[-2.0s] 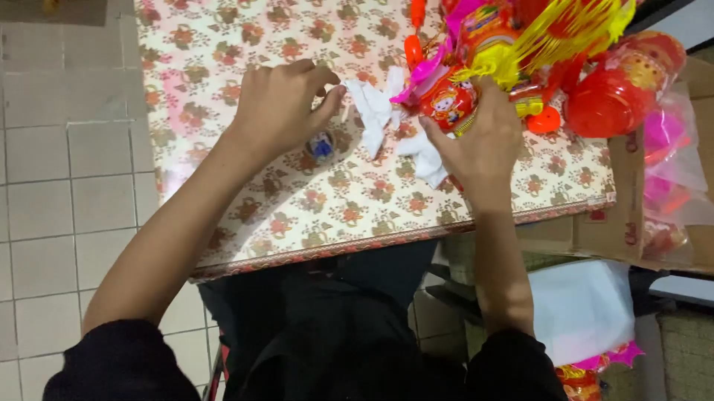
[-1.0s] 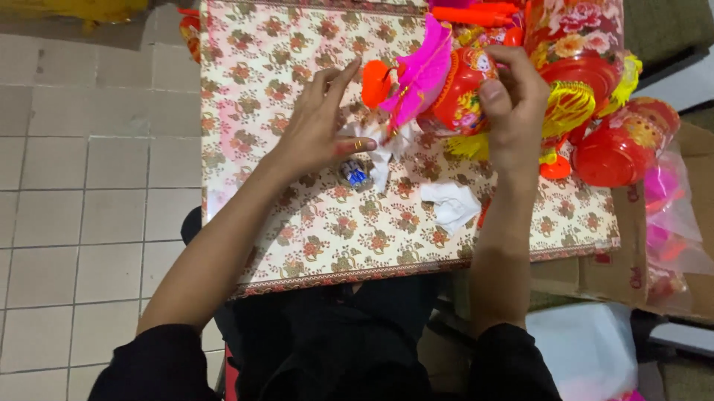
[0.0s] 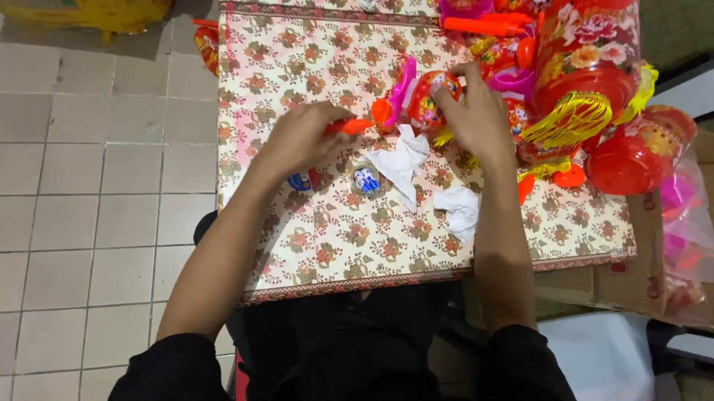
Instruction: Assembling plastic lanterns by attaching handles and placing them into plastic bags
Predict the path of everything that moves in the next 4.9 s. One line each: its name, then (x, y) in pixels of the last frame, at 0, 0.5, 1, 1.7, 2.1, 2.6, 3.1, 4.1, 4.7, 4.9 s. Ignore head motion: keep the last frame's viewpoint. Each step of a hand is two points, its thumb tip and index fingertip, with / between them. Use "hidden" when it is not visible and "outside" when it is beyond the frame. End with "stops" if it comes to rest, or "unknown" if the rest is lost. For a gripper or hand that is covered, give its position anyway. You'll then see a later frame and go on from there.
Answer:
orange lantern handle tube: (340, 128) (366, 146) (376, 151) (377, 146) (376, 142) (367, 143) (373, 140) (368, 144) (373, 144) (368, 148)
orange handle cap: (363, 125) (386, 146) (397, 148) (414, 145) (412, 143) (405, 143) (405, 139) (397, 145) (395, 147) (404, 138)
left hand: (351, 137)/(351, 130) (370, 147)/(372, 138) (386, 153)/(385, 142) (387, 136)/(389, 119) (379, 153)/(383, 121) (384, 165)/(380, 119) (373, 143)/(375, 130) (378, 156)/(372, 139) (384, 152)/(376, 143) (375, 140)/(373, 151)
right hand: (433, 83)/(452, 73) (396, 149)/(399, 125) (390, 161)/(393, 141) (427, 138)/(418, 154) (412, 145)/(404, 141) (395, 151)/(399, 134) (397, 147)/(400, 127) (386, 155)/(393, 133) (388, 151)/(392, 136) (399, 143)/(406, 131)

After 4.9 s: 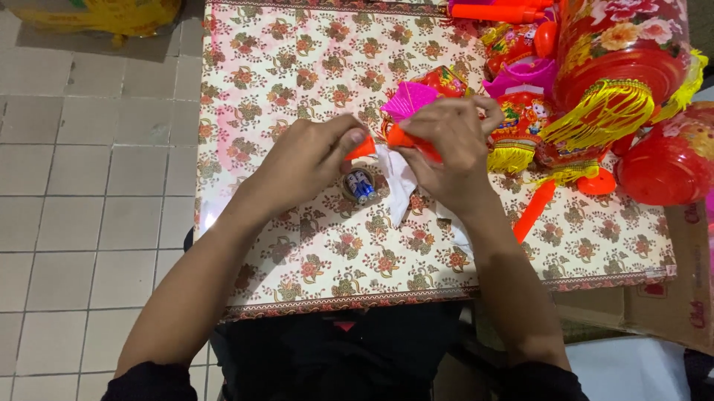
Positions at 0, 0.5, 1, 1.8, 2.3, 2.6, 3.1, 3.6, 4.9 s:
orange lantern handle tube: (359, 148) (361, 147) (366, 155) (366, 150) (367, 158) (359, 151) (381, 164) (378, 165) (368, 149)
orange handle cap: (398, 136) (398, 133) (383, 176) hidden hidden hidden hidden hidden hidden
blue and white AA battery: (363, 185) (363, 185) (363, 185) (363, 185) (408, 153) (421, 162) (442, 175) (408, 186) hidden
blue and white AA battery: (355, 187) (355, 187) (355, 187) (355, 187) (355, 187) (355, 187) hidden hidden (368, 169)
left hand: (362, 138)/(363, 151) (359, 154)/(379, 140) (366, 164)/(382, 148) (366, 159)/(381, 144) (370, 169)/(386, 154) (371, 162)/(383, 139) (392, 178)/(409, 154) (387, 177)/(406, 160) (370, 153)/(386, 135)
right hand: (393, 142)/(401, 127) (388, 141)/(398, 121) (397, 168)/(385, 134) (374, 204)/(394, 199) (397, 163)/(404, 147) (415, 168)/(438, 161) (432, 183)/(469, 186) (394, 195)/(423, 205) (368, 169)/(372, 170)

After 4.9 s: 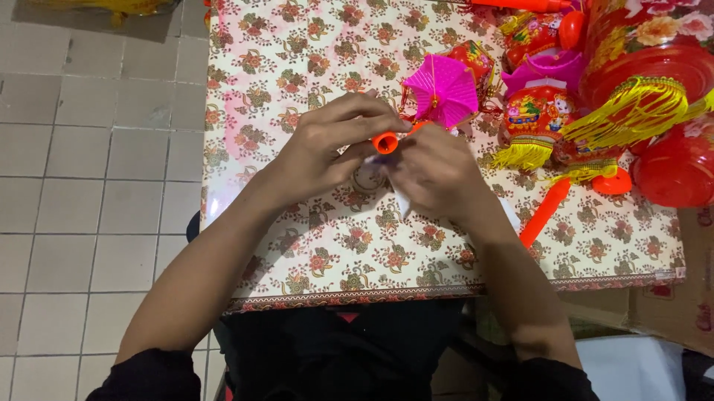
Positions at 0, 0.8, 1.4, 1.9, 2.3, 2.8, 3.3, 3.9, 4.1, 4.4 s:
orange lantern handle tube: (384, 143) (391, 146) (363, 112) (362, 123) (350, 121) (344, 132) (355, 139) (367, 143) (360, 141) (360, 136)
orange handle cap: hidden hidden (373, 151) (371, 154) (378, 169) (380, 146) (384, 145) (388, 147) (389, 145) (395, 139)
blue and white AA battery: (383, 163) (399, 150) (377, 110) (377, 123) (380, 121) (369, 137) hidden hidden hidden hidden
left hand: (385, 146)/(404, 128) (391, 148)/(411, 131) (368, 124)/(383, 94) (358, 136)/(379, 109) (358, 136)/(362, 116) (348, 142)/(356, 130) (361, 148)/(365, 137) (367, 149)/(372, 144) (368, 151)/(373, 143) (364, 146)/(368, 131)
right hand: (382, 163)/(386, 164) (396, 158)/(399, 154) (385, 161)/(397, 150) (378, 164)/(384, 146) (399, 151)/(387, 128) (378, 159)/(381, 137) (378, 153)/(381, 136) (383, 153)/(385, 139) (386, 152)/(387, 137) (388, 145)/(390, 131)

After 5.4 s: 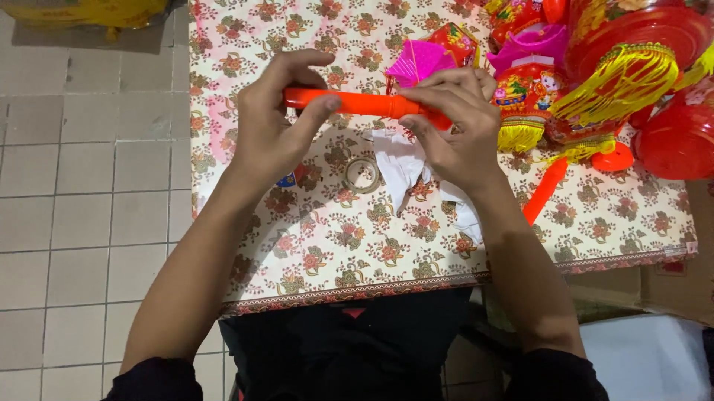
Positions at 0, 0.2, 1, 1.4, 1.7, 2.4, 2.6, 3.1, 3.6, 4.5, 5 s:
small red lantern with pink roof: (440, 56) (440, 56) (440, 56) (440, 56) (440, 56) (440, 56) (440, 56) (440, 56) (433, 78) (410, 84) (404, 97)
orange lantern handle tube: (338, 101) (340, 100) (346, 104) (344, 103) (345, 104) (353, 105) (364, 108) (366, 114) (338, 96) (336, 77) (338, 97)
orange handle cap: (405, 107) (405, 107) (407, 110) (409, 107) (409, 110) (409, 107) (408, 107) (408, 111) (362, 83) (349, 46) (354, 50)
left hand: (336, 94)/(328, 61) (336, 102)/(334, 53) (313, 84)/(313, 21) (333, 93)/(314, 28) (333, 108)/(325, 41) (346, 112)/(356, 61) (350, 113)/(358, 83) (351, 116)/(347, 113) (345, 108)/(344, 101) (342, 101)/(336, 76) (335, 96)/(355, 78)
right hand: (400, 118)/(405, 94) (401, 119)/(405, 94) (405, 122)/(409, 95) (407, 119)/(410, 92) (408, 123)/(409, 97) (406, 118)/(411, 93) (406, 116)/(410, 93) (407, 112)/(405, 100) (471, 84)/(446, 67) (384, 117)/(439, 38) (433, 98)/(425, 78)

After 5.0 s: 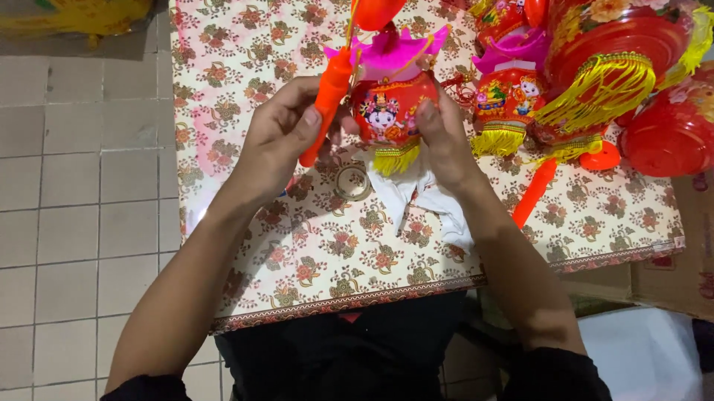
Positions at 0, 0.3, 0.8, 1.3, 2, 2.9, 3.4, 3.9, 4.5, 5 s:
small red lantern with pink roof: (393, 105) (393, 108) (396, 103) (394, 104) (392, 105) (390, 106) (411, 79) (412, 91) (420, 97) (420, 97)
orange lantern handle tube: (326, 109) (323, 105) (317, 109) (315, 104) (316, 106) (316, 99) (309, 89) (301, 94) (351, 132) (361, 141)
orange handle cap: (340, 62) (340, 68) (332, 53) (331, 43) (333, 50) (334, 56) (333, 60) (327, 79) (379, 132) (380, 140)
left hand: (323, 109)/(343, 90) (321, 116)/(324, 116) (305, 120)/(334, 78) (306, 101)/(336, 81) (312, 101)/(335, 76) (309, 104)/(339, 89) (312, 100)/(314, 66) (311, 102)/(300, 70) (357, 134)/(355, 128) (352, 141)/(356, 130)
right hand: (422, 106)/(413, 84) (423, 118)/(431, 73) (420, 114)/(419, 67) (422, 117)/(423, 66) (415, 114)/(412, 69) (413, 114)/(413, 64) (389, 107)/(469, 40) (393, 119)/(436, 43) (385, 135)/(392, 86) (367, 153)/(379, 129)

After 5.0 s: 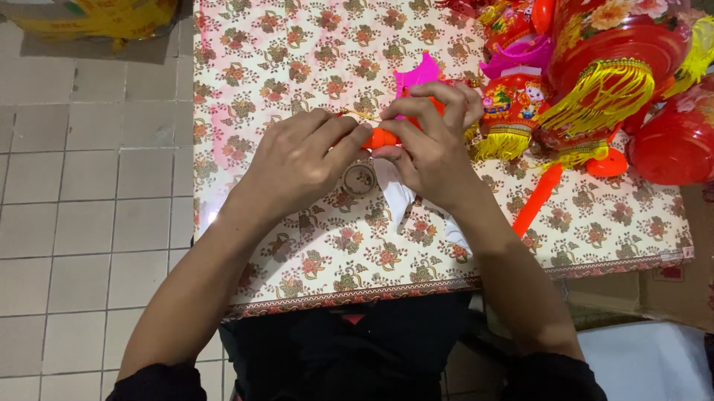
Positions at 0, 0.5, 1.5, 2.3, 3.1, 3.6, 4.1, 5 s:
orange lantern handle tube: (366, 138) (359, 143) (364, 138) (361, 140) (352, 144) (347, 138) (346, 141) (307, 94)
orange handle cap: (385, 138) (386, 141) (393, 135) (389, 138) (387, 136) (375, 131) (359, 137) (326, 149)
blue and white AA battery: hidden hidden hidden hidden (371, 136) (353, 137) (378, 139) (358, 174)
left hand: (358, 138)/(361, 128) (368, 159)/(359, 127) (377, 140)/(353, 132) (373, 146)/(355, 127) (346, 132)/(362, 134) (345, 142)/(352, 122) (367, 152)/(373, 129) (322, 91)/(323, 70)
right hand: (372, 150)/(384, 128) (374, 153)/(390, 129) (388, 153)/(394, 121) (378, 146)/(388, 120) (378, 133)/(383, 115) (368, 148)/(375, 114) (373, 153)/(385, 129) (367, 206)/(363, 182)

